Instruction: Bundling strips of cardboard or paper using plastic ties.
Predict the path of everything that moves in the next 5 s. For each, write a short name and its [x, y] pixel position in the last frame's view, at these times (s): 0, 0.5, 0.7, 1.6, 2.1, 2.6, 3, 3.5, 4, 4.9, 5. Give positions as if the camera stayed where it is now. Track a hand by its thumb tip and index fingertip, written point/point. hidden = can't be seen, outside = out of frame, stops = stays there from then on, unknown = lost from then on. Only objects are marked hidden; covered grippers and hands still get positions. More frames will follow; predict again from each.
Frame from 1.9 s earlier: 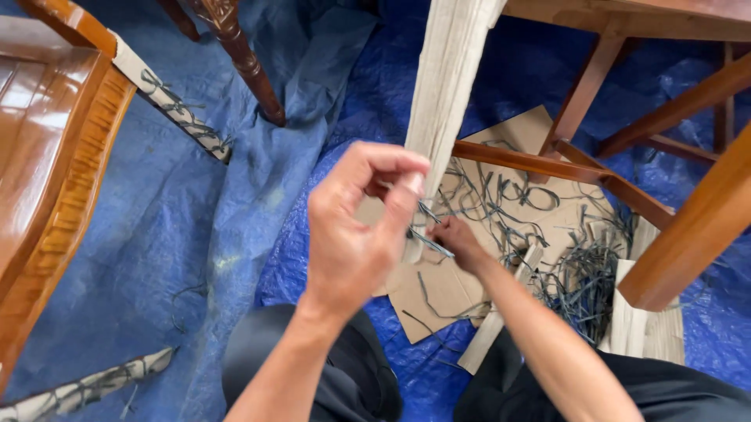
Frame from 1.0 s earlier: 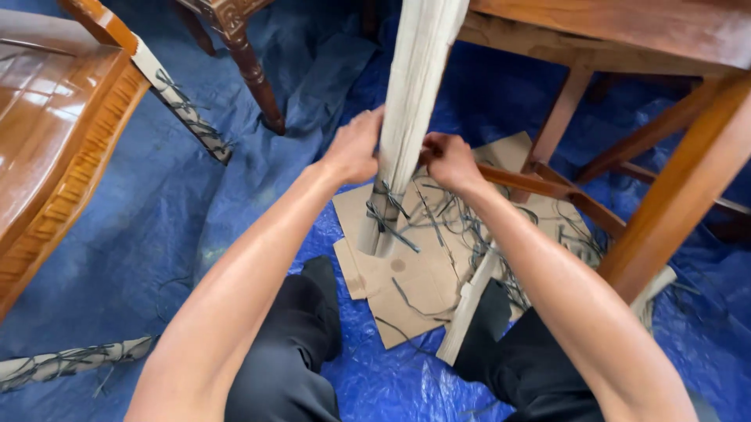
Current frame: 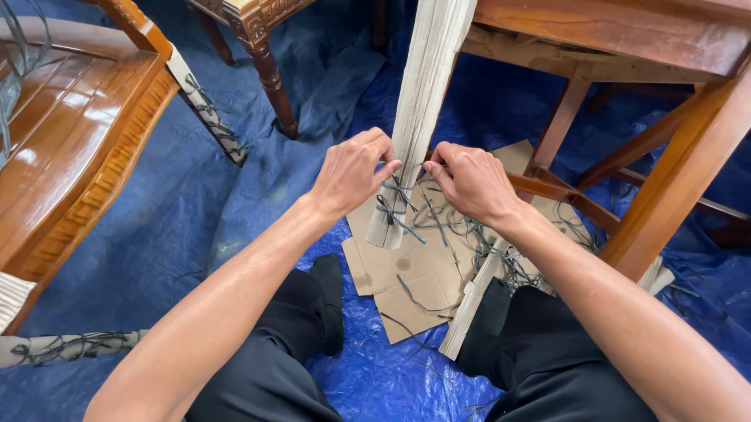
dark plastic tie: [413, 164] [406, 147] [405, 145] [404, 142] [402, 157] [409, 152] [409, 150] [410, 150] [410, 150] [403, 153] [403, 153]
left hand: [398, 163]/[383, 159] [411, 150]/[408, 145] [404, 141]/[402, 140] [412, 137]/[403, 124] [393, 151]/[388, 155] [411, 139]/[415, 160] [406, 138]/[401, 147] [408, 140]/[399, 142] [411, 141]/[408, 138] [366, 116]/[366, 111] [372, 117]/[374, 110]
right hand: [426, 166]/[441, 171] [409, 141]/[418, 145] [438, 123]/[424, 132] [400, 154]/[400, 152] [408, 161]/[408, 151] [415, 161]/[416, 152] [415, 156]/[418, 147] [414, 156]/[421, 147] [412, 156]/[421, 151] [432, 168]/[437, 169] [433, 169]/[438, 169]

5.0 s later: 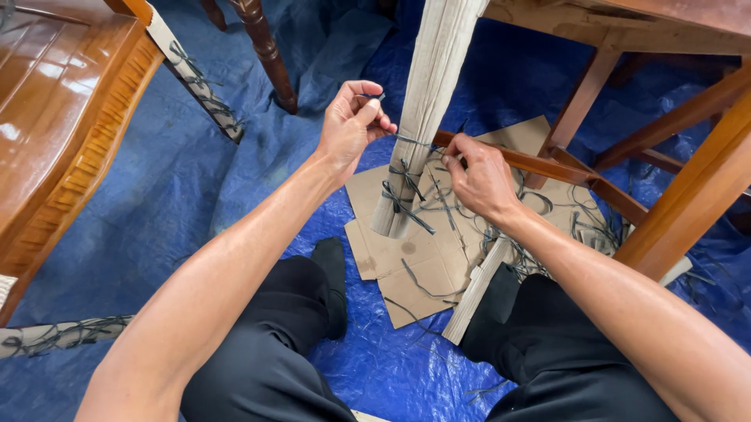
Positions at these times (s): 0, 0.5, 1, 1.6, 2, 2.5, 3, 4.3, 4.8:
dark plastic tie: [412, 141] [412, 136] [415, 129] [415, 132] [419, 138] [421, 134] [402, 140] [422, 140] [427, 136]
left hand: [378, 100]/[379, 92] [406, 138]/[411, 130] [423, 108]/[423, 98] [410, 110]/[411, 93] [405, 105]/[405, 102] [422, 140]/[417, 136] [393, 120]/[389, 115] [410, 142]/[413, 133] [416, 144]/[415, 137]
right hand: [445, 159]/[451, 158] [421, 127]/[428, 128] [421, 142]/[423, 135] [433, 125]/[422, 134] [448, 135]/[437, 144] [431, 135]/[430, 122] [421, 144]/[414, 138] [426, 135]/[423, 130] [423, 130]/[429, 125]

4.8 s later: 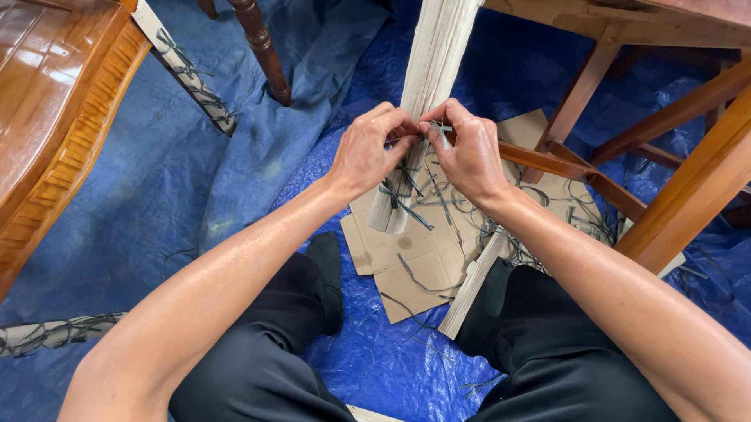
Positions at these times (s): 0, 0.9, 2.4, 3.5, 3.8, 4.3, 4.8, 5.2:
dark plastic tie: [417, 281] [417, 281] [417, 281] [417, 281] [417, 281] [438, 232] [424, 195] [432, 204]
left hand: [414, 138]/[413, 131] [414, 136]/[410, 132] [417, 139]/[409, 140] [377, 141]/[366, 133] [341, 142]/[335, 128] [341, 160]/[343, 149] [371, 188]/[381, 182] [365, 180]/[360, 178]
right hand: [421, 123]/[427, 119] [422, 130]/[430, 130] [424, 135]/[421, 137] [454, 185]/[459, 185] [437, 268]/[440, 254] [435, 228]/[437, 228] [409, 190]/[399, 186] [437, 214]/[434, 212]

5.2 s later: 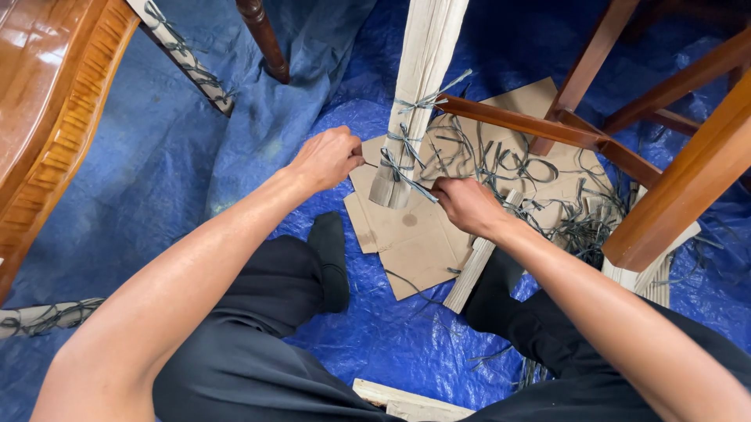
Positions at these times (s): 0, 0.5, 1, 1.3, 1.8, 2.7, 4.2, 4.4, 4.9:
dark plastic tie: [420, 179] [376, 179] [395, 194] [405, 189] [403, 197] [387, 203] [391, 188] stops
left hand: [361, 160]/[357, 158] [362, 181]/[354, 182] [382, 201]/[372, 203] [402, 200]/[393, 198] [398, 188]/[390, 186] [378, 198]/[377, 190] [354, 168]/[359, 173] [382, 188]/[384, 180] [391, 191]/[388, 184]
right hand: [436, 193]/[434, 192] [418, 212]/[425, 206] [391, 197]/[392, 184] [395, 185]/[393, 186] [388, 191]/[387, 185] [391, 203]/[387, 191] [410, 201]/[402, 213] [414, 192]/[407, 204] [393, 196]/[398, 190]

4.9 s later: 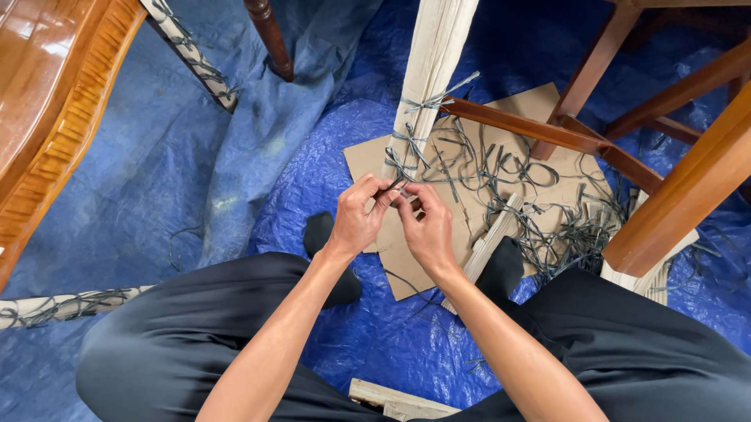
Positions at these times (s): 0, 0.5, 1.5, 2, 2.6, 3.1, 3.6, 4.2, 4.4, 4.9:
dark plastic tie: [397, 189] [392, 191] [388, 188] [379, 199] [392, 199] [393, 189] [392, 205] stops
dark plastic tie: hidden hidden hidden hidden hidden hidden hidden [468, 183] [462, 179] [509, 77]
left hand: [395, 191]/[393, 184] [357, 154]/[373, 165] [391, 178]/[390, 167] [382, 192]/[385, 182] [389, 179]/[383, 185] [375, 172]/[377, 178] [368, 173]/[372, 174] [358, 185]/[361, 185] [363, 183]/[367, 181] [372, 88]/[370, 80]
right hand: [397, 196]/[403, 190] [404, 196]/[405, 197] [388, 192]/[390, 185] [389, 194]/[390, 188] [397, 189]/[399, 186] [399, 201]/[403, 199] [451, 240]/[456, 234] [470, 189]/[475, 180] [455, 191]/[455, 189] [524, 66]/[517, 62]

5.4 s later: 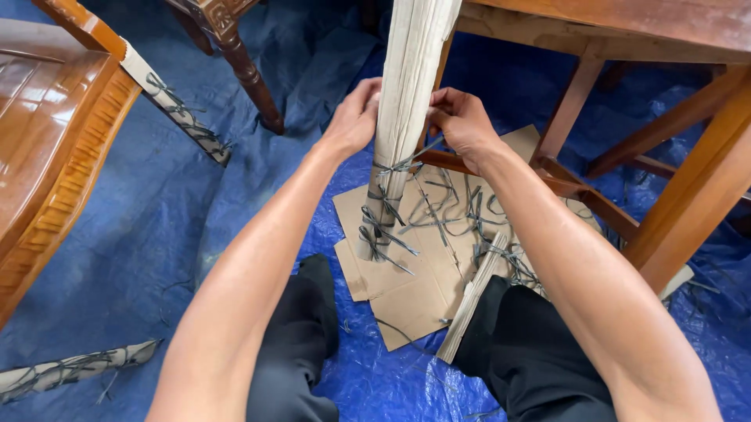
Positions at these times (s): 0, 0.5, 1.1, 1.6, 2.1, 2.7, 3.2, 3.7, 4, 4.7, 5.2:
dark plastic tie: [432, 113] [438, 134] [389, 139] [378, 128] [403, 146] [394, 136] [394, 142] [390, 138] [392, 129] [368, 129] [376, 129]
left hand: [380, 92]/[383, 77] [367, 117]/[355, 130] [387, 146]/[380, 125] [390, 131]/[373, 130] [386, 154]/[382, 136] [360, 114]/[375, 109] [389, 122]/[383, 150] [371, 116]/[373, 131] [364, 114]/[369, 126] [372, 140]/[358, 140] [365, 106]/[364, 111]
right hand: [427, 111]/[425, 109] [442, 128]/[435, 125] [393, 138]/[404, 137] [390, 140]/[388, 130] [393, 139]/[394, 137] [384, 141]/[377, 145] [393, 150]/[395, 139] [412, 150]/[419, 152] [423, 148]/[429, 151] [375, 123]/[385, 125] [379, 130]/[382, 130]

